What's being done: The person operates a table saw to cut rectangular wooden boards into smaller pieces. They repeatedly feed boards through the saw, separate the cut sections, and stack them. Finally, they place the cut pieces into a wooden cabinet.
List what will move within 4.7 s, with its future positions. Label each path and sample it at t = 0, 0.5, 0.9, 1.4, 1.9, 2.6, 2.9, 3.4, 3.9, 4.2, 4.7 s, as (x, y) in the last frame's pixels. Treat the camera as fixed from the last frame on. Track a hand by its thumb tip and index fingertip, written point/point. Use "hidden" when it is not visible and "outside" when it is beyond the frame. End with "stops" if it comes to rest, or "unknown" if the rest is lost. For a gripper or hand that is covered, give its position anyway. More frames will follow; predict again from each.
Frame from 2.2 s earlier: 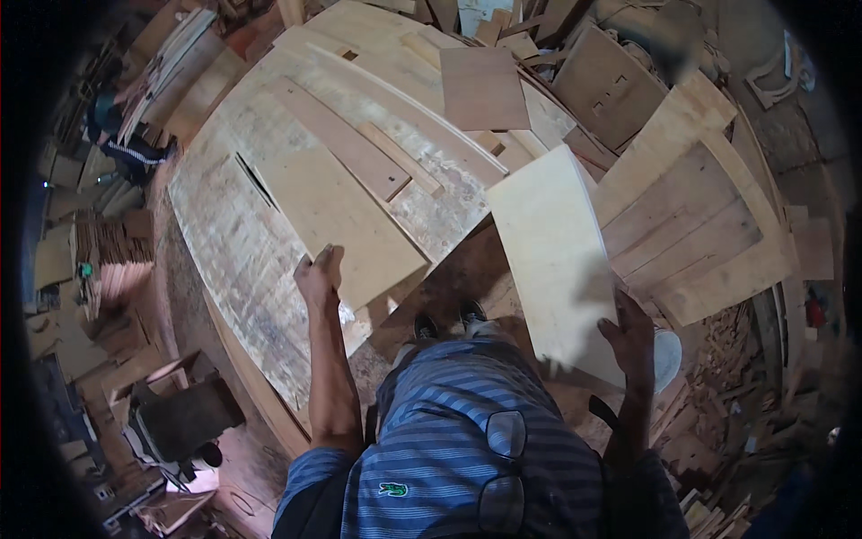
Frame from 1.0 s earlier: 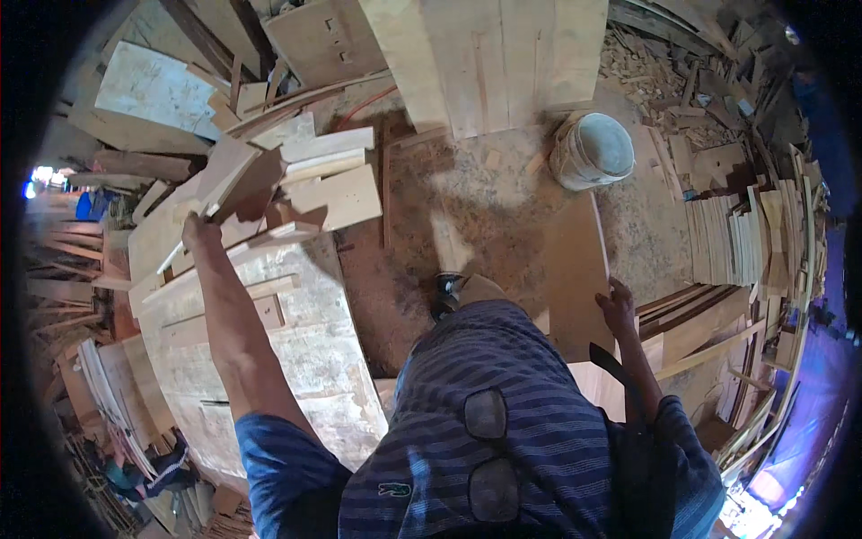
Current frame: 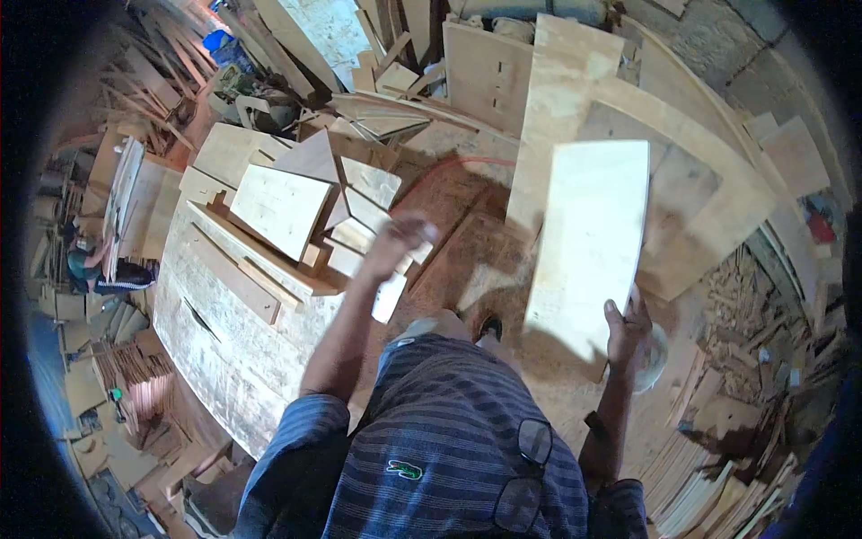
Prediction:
plain pale plywood board: (590, 245) (545, 130) (455, 128) (405, 126) (397, 121) (362, 137) (365, 126) (368, 109) (356, 75) (347, 67) (461, 126)
left hand: (426, 227)/(424, 213) (505, 155)/(516, 148) (438, 139)/(443, 135) (392, 126)/(390, 127) (386, 119)/(386, 127) (361, 136)/(361, 141) (359, 125)/(359, 130) (365, 117)/(362, 118) (361, 79)/(362, 85) (364, 82)/(361, 91) (467, 126)/(470, 132)
right hand: (610, 306)/(626, 282) (604, 166)/(610, 146) (625, 239)/(631, 232) (636, 189)/(642, 181) (621, 14)/(625, 11) unknown

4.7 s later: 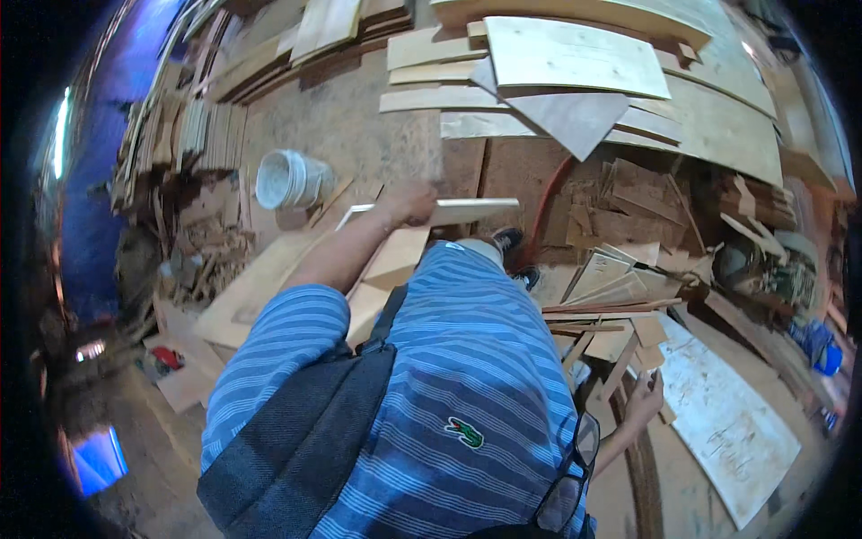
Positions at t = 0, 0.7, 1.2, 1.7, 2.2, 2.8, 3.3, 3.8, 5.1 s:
pale plywood board with knots and pencil lines: (576, 57) (576, 57) (576, 57) (576, 57) (580, 67) (570, 56) (574, 48) (581, 55) (583, 31)
plain pale plywood board: (431, 213) (356, 213) (355, 244) (356, 232) (331, 196) (328, 106) outside outside outside
left hand: (419, 210)/(418, 209) (343, 228)/(341, 221) (341, 263)/(340, 254) (342, 250)/(341, 247) (317, 214)/(317, 212) (304, 119)/(303, 119) outside outside (507, 16)/(525, 29)
right hand: (643, 375)/(656, 369) (558, 187)/(568, 165) (562, 103)/(557, 113) (565, 98)/(559, 106) (565, 103)/(561, 111) (564, 84)/(572, 88) (545, 81)/(551, 88) (544, 92)/(555, 97) (536, 60)/(554, 66)

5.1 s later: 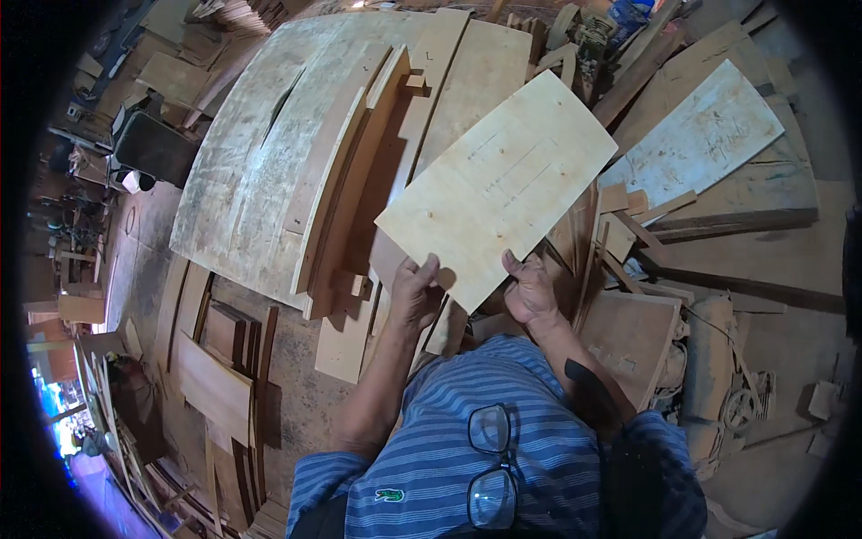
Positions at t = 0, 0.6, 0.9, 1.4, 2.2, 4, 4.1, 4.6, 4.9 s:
pale plywood board with knots and pencil lines: (500, 186) (484, 276) (511, 266) (510, 261) (381, 295) (450, 191) (449, 193) (475, 182) (475, 182)
left hand: (437, 254)/(439, 239) (422, 316)/(422, 277) (424, 310)/(417, 269) (381, 285)/(398, 263) (344, 366)/(329, 342) (411, 238)/(417, 232) (413, 245)/(421, 240) (483, 231)/(492, 240) (528, 179)/(531, 188)
right hand: (506, 252)/(499, 232) (603, 276)/(592, 256) (607, 278)/(606, 261) (618, 263)/(616, 243) (521, 274)/(514, 251) (646, 264)/(636, 259) (650, 262)/(639, 259) (661, 270)/(653, 266) (695, 291)/(692, 287)

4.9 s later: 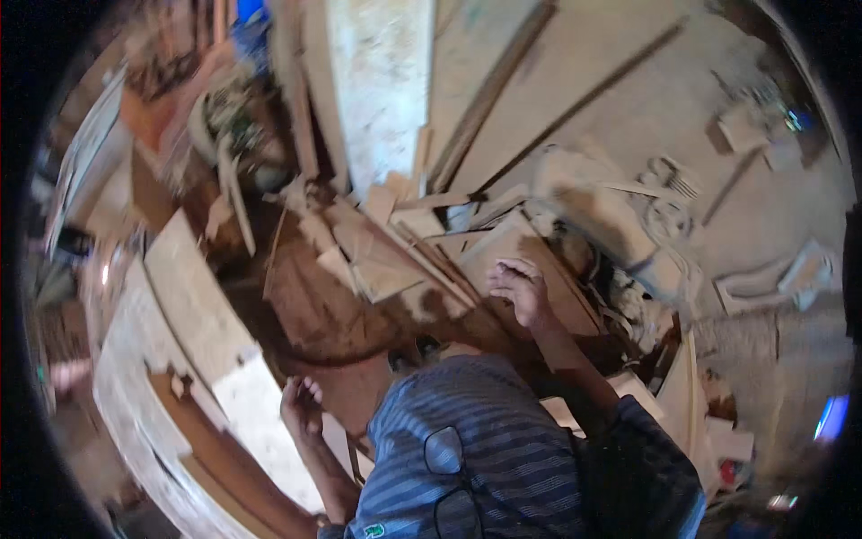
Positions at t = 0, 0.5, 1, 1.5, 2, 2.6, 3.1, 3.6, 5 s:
left hand: (288, 380)/(298, 380) (295, 318)/(300, 321) (345, 265)/(347, 270) (406, 226)/(403, 233) (424, 228)/(418, 234) (461, 195)/(454, 197) (470, 179)/(465, 183) (725, 84)/(716, 74) unknown
right hand: (503, 268)/(497, 261) (635, 237)/(633, 234) (768, 173)/(766, 174) (769, 140)/(768, 142) (766, 134)/(766, 136) (764, 138)/(766, 136) (764, 139)/(766, 138) (760, 128)/(760, 130) (745, 158)/(741, 157)

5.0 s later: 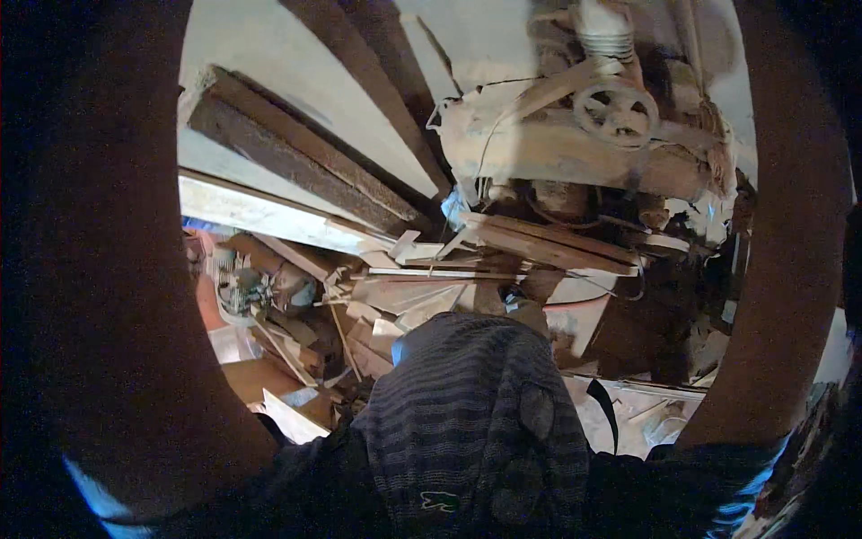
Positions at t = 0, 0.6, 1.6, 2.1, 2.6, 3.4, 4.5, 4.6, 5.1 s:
pale plywood board with knots and pencil lines: hidden hidden (398, 480) (398, 480) (403, 480) (389, 504) outside outside outside

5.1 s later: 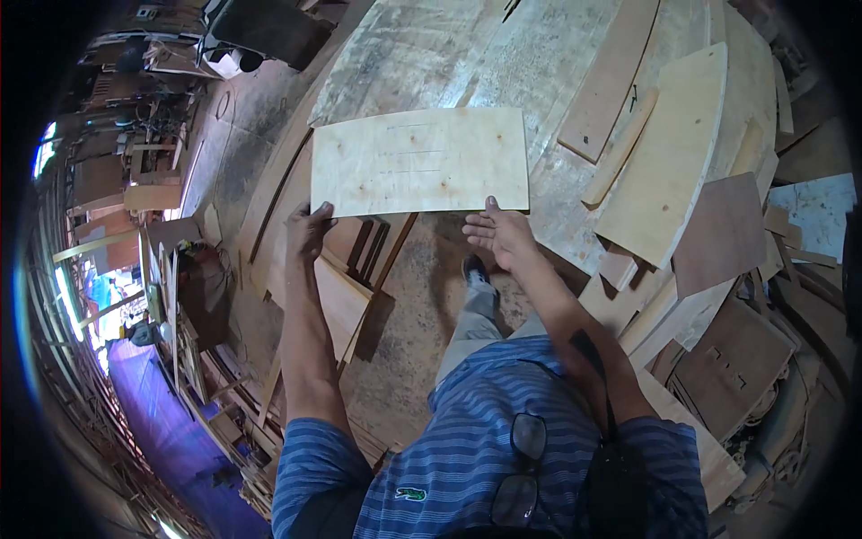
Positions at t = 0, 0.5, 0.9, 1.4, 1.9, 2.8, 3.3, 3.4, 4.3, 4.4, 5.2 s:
pale plywood board with knots and pencil lines: (419, 160) (441, 122) (455, 115) (479, 80) (490, 61) (500, 48) (499, 43) (498, 42) (499, 31) (501, 29) (502, 17)
left hand: (330, 203)/(328, 194) (381, 159)/(366, 139) (374, 144)/(361, 129) (394, 109)/(388, 87) (407, 87)/(403, 67) (417, 73)/(412, 55) (417, 66)/(412, 51) (418, 66)/(412, 51) (425, 56)/(419, 41) (427, 56)/(421, 40) (437, 47)/(432, 31)
right hand: (489, 197)/(478, 212) (476, 192)/(483, 157) (472, 172)/(486, 141) (498, 139)/(514, 112) (514, 123)/(528, 95) (513, 96)/(528, 65) (515, 93)/(526, 60) (514, 94)/(526, 59) (523, 82)/(533, 50) (524, 81)/(534, 50) (533, 75)/(544, 42)

